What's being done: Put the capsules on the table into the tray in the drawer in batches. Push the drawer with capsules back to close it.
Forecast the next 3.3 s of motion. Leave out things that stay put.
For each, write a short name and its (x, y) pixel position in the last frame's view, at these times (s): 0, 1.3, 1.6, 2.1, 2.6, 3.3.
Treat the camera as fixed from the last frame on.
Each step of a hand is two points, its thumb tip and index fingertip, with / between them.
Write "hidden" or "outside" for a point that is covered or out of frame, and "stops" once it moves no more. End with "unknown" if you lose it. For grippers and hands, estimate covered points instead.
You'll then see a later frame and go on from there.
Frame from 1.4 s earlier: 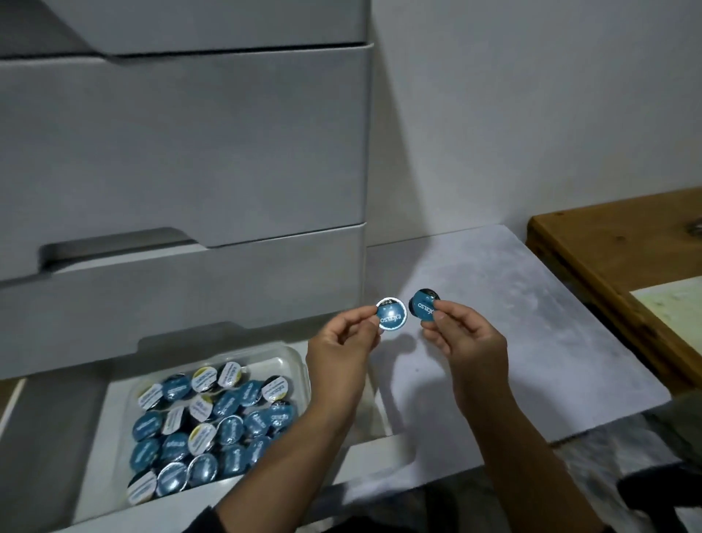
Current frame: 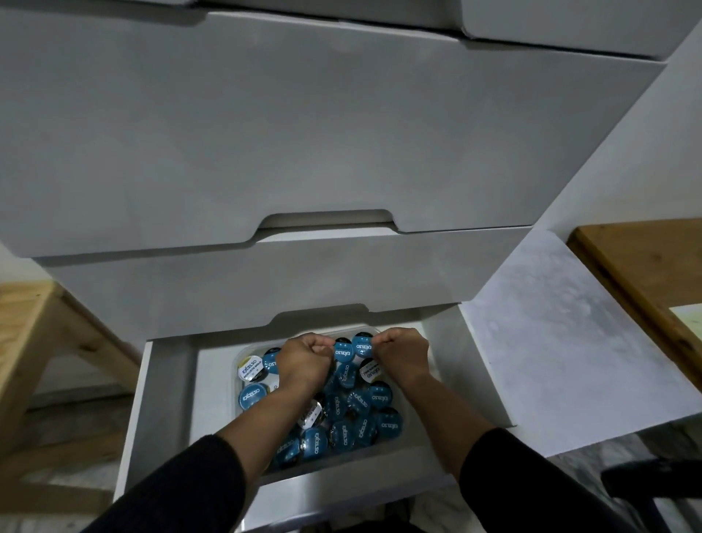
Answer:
light gray drawer: (329, 484) (329, 484) (329, 484) (329, 484) (326, 454) (311, 344)
left hand: (328, 347)/(335, 345) (338, 358)/(329, 342) (313, 454)/(270, 411) outside (268, 479)/(135, 508) (264, 355)/(162, 362)
right hand: (380, 341)/(371, 344) (372, 364)/(379, 350) (382, 419)/(406, 380) (411, 518)/(488, 476) (389, 450)/(474, 433) (366, 335)/(433, 323)

